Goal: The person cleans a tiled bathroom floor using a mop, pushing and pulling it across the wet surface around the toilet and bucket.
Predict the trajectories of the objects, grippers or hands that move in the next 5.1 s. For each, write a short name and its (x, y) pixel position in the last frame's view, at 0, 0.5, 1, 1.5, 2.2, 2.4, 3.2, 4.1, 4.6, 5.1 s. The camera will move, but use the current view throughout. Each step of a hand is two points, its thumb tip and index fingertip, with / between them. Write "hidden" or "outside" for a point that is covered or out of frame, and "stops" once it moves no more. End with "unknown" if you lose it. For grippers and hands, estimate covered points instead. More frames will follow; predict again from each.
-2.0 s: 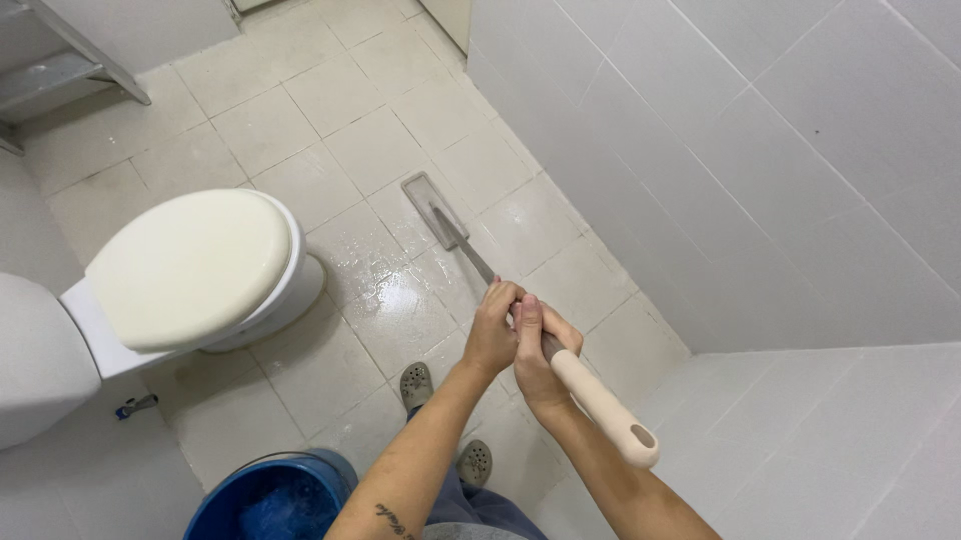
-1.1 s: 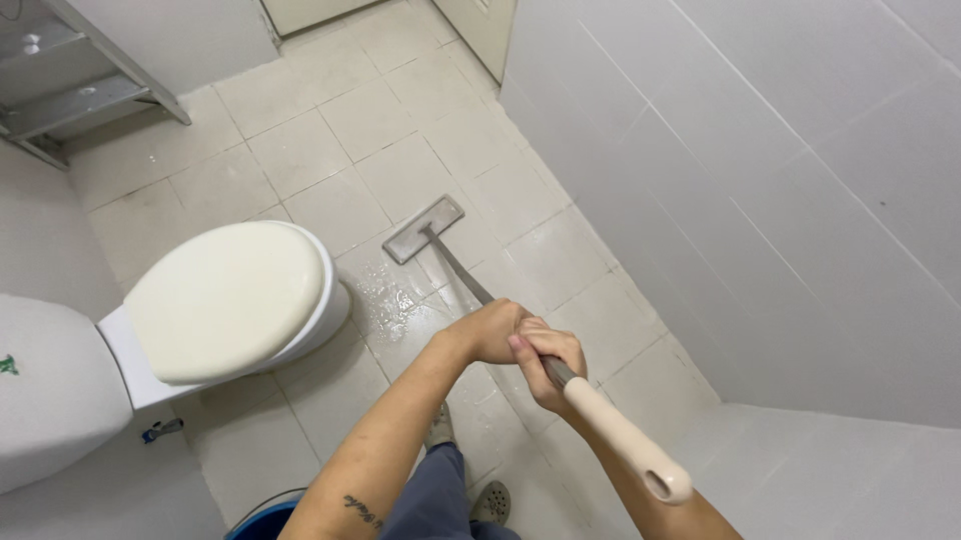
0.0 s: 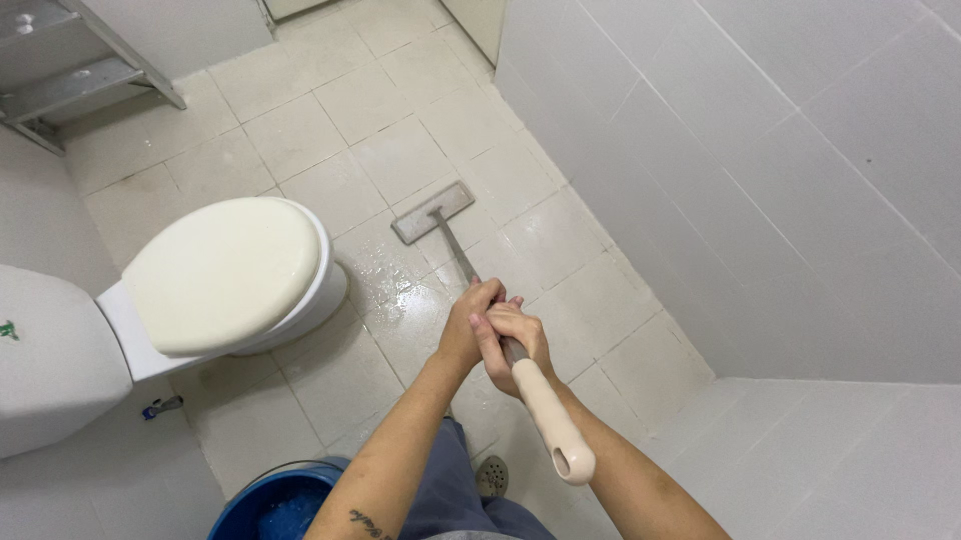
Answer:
flat mop with grey pole and beige grip: (473, 279) (475, 349) (410, 232) (374, 164) (424, 306) (433, 326) (355, 92) (355, 87) (394, 139) (379, 45)
left hand: (517, 301)/(496, 311) (539, 355)/(516, 375) (476, 257)/(459, 263) (420, 189)/(408, 204) (475, 320)/(462, 334) (484, 341)/(470, 357) (396, 141)/(387, 123) (380, 142)/(373, 104) (442, 173)/(438, 177) (418, 92)/(423, 79)
right hand: (478, 318)/(483, 340) (500, 424)/(539, 428) (434, 255)/(449, 277) (378, 180)/(389, 201) (431, 347)/(446, 371) (438, 367)/(453, 393) (355, 99)/(363, 127) (347, 96)/(356, 123) (390, 145)/(401, 176) (374, 33)/(388, 64)

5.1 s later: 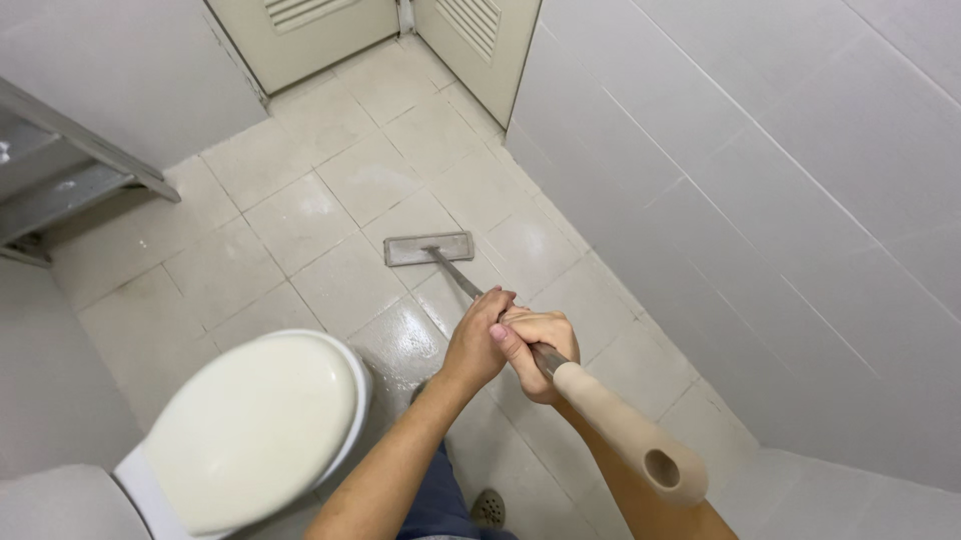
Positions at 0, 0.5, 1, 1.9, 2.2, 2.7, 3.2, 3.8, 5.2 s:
flat mop with grey pole and beige grip: (478, 294) (412, 146) (400, 158) (415, 305) (423, 227) (430, 104) (431, 127) (471, 259) (535, 167)
left hand: (514, 321)/(514, 299) (421, 209)/(402, 175) (402, 223)/(385, 187) (469, 347)/(463, 340) (446, 288)/(442, 248) (411, 189)/(402, 160) (421, 192)/(413, 165) (473, 315)/(485, 286) (528, 224)/(536, 210)
right hand: (496, 328)/(509, 353) (420, 147)/(420, 176) (393, 163)/(401, 189) (410, 344)/(417, 368) (424, 265)/(434, 291) (424, 112)/(429, 135) (419, 137)/(427, 158) (458, 291)/(455, 320) (502, 188)/(518, 192)

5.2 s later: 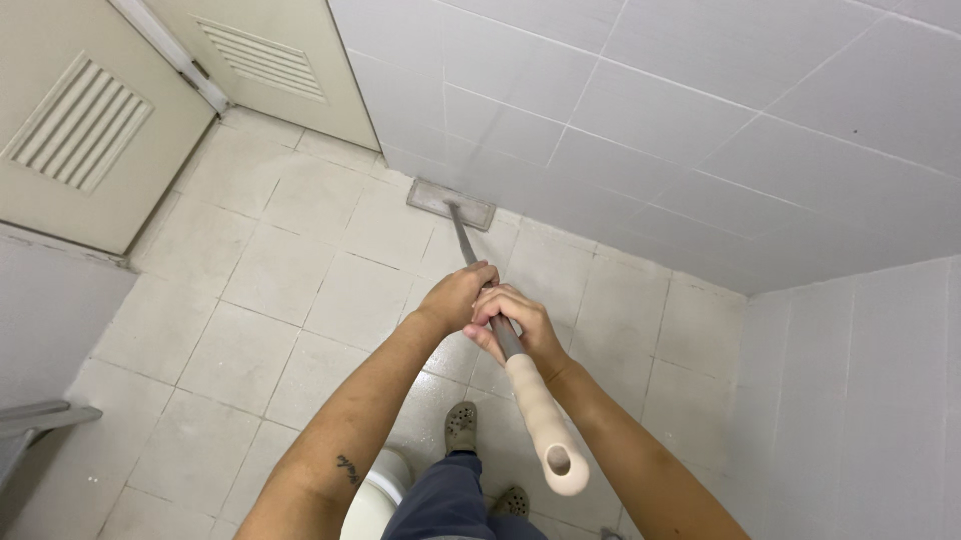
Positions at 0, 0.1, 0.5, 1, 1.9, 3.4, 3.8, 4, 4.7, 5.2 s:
flat mop with grey pole and beige grip: (473, 262) (476, 261) (506, 345) (569, 539) (583, 356) outside outside (713, 486) (678, 462) outside
left hand: (495, 305)/(493, 286) (496, 305)/(496, 286) (529, 385)/(527, 368) outside (589, 390)/(577, 386) outside outside (690, 514)/(683, 508) (644, 484)/(652, 486) outside
right hand: (465, 329)/(484, 326) (470, 323)/(489, 324) (519, 406)/(526, 430) outside (568, 408)/(568, 440) outside outside outside (655, 526)/outside outside

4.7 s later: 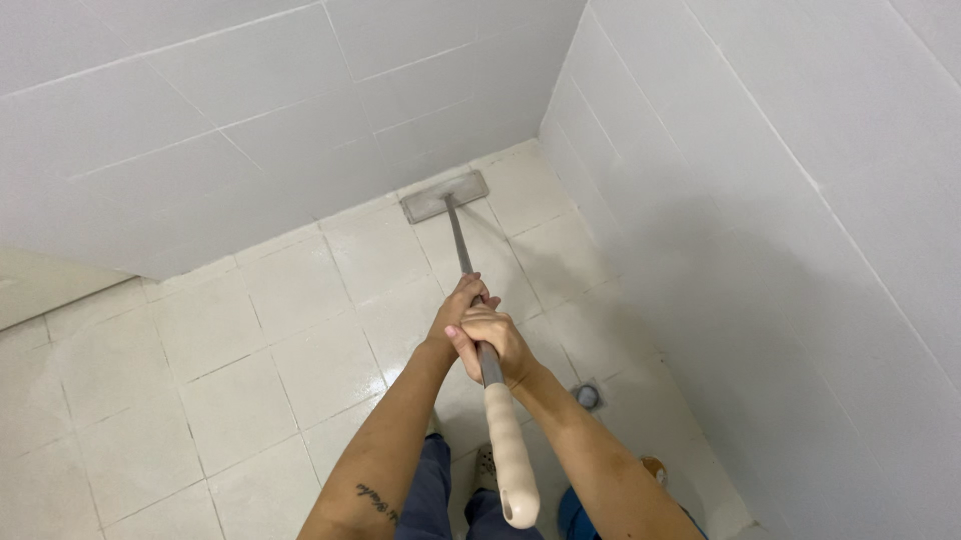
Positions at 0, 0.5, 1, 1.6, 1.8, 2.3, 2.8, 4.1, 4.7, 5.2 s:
flat mop with grey pole and beige grip: (467, 272) (548, 341) (564, 339) (566, 252) (544, 236) (511, 187) (510, 92) (547, 7) (544, 30) (563, 46)
left hand: (485, 307)/(487, 303) (585, 373)/(571, 368) (598, 391)/(585, 352) (519, 323)/(515, 283) (491, 296)/(490, 259) (455, 252)/(462, 222) (488, 149)/(481, 102) (564, 30)/(533, 42) (534, 75)/(500, 64) (545, 116)/(508, 97)
right hand: (450, 327)/(466, 349) (559, 391)/(565, 415) (565, 393)/(582, 422) (545, 283)/(563, 302) (521, 273)/(535, 290) (487, 210)/(497, 225) (489, 107)/(494, 123) (516, 43)/(530, 65) (506, 52)/(517, 62) (520, 82)/(526, 95)

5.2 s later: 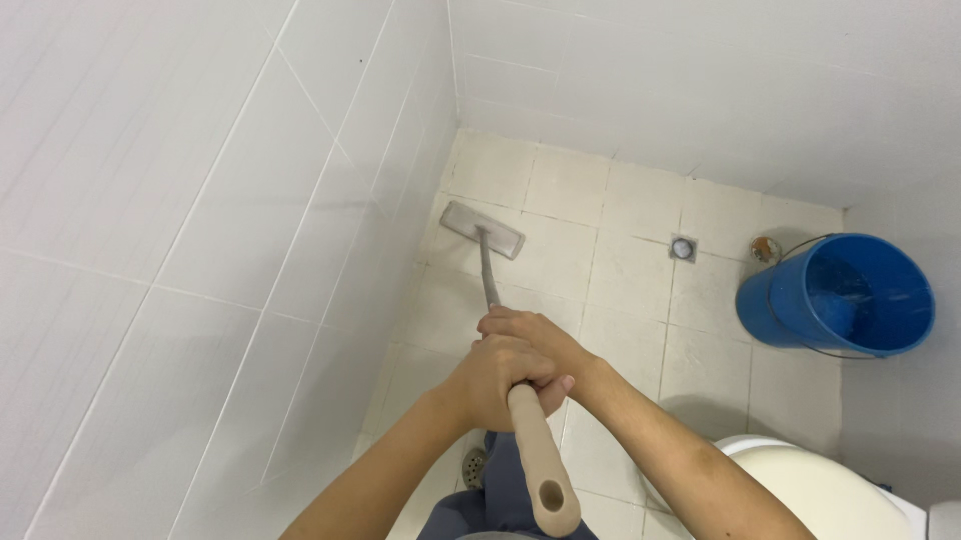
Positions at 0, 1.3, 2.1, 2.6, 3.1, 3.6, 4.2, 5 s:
flat mop with grey pole and beige grip: (493, 303) (490, 246) (499, 376) (512, 344) (510, 262) (519, 298) (535, 453) (588, 433)
left hand: (563, 384)/(521, 399) (544, 310)/(513, 319) (575, 467)/(530, 484) (567, 419)/(533, 440) (553, 315)/(524, 333) (562, 363)/(526, 379) outside (640, 532)/outside
right hand: (484, 347)/(497, 349) (484, 282)/(495, 285) (484, 438)/(501, 434) (506, 373)/(511, 377) (506, 295)/(504, 296) (514, 335)/(511, 332) (532, 489)/(534, 486) (570, 471)/(573, 455)

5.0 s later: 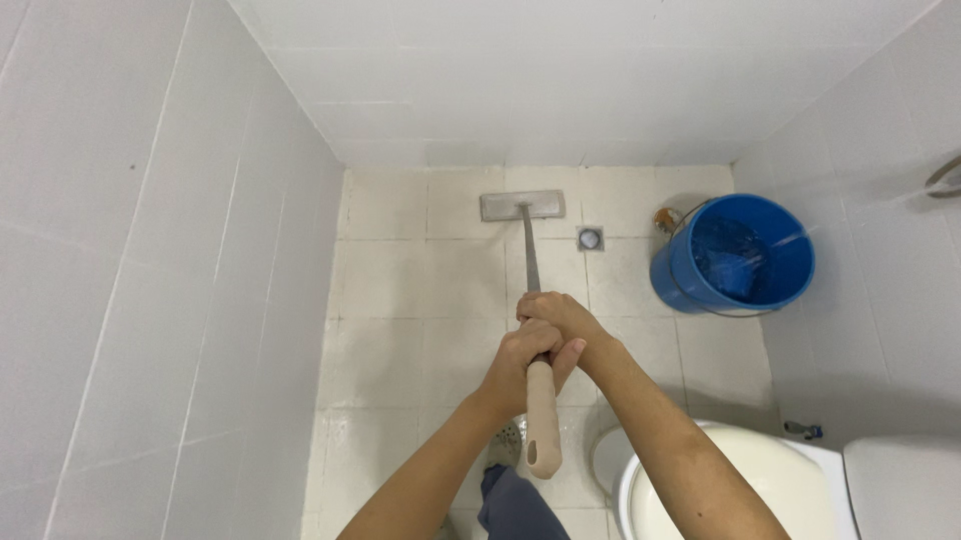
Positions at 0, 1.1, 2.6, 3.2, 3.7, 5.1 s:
flat mop with grey pole and beige grip: (533, 288) (534, 247) (599, 203) (605, 189) (647, 192) (727, 53)
left hand: (580, 347)/(550, 365) (566, 301)/(532, 320) (643, 258)/(611, 267) (648, 239)/(616, 247) (711, 249)/(666, 255) (769, 79)/(738, 93)
right hand: (525, 336)/(527, 324) (523, 299)/(526, 291) (582, 249)/(584, 246) (586, 241)/(586, 235) (625, 248)/(625, 243) (694, 111)/(698, 94)

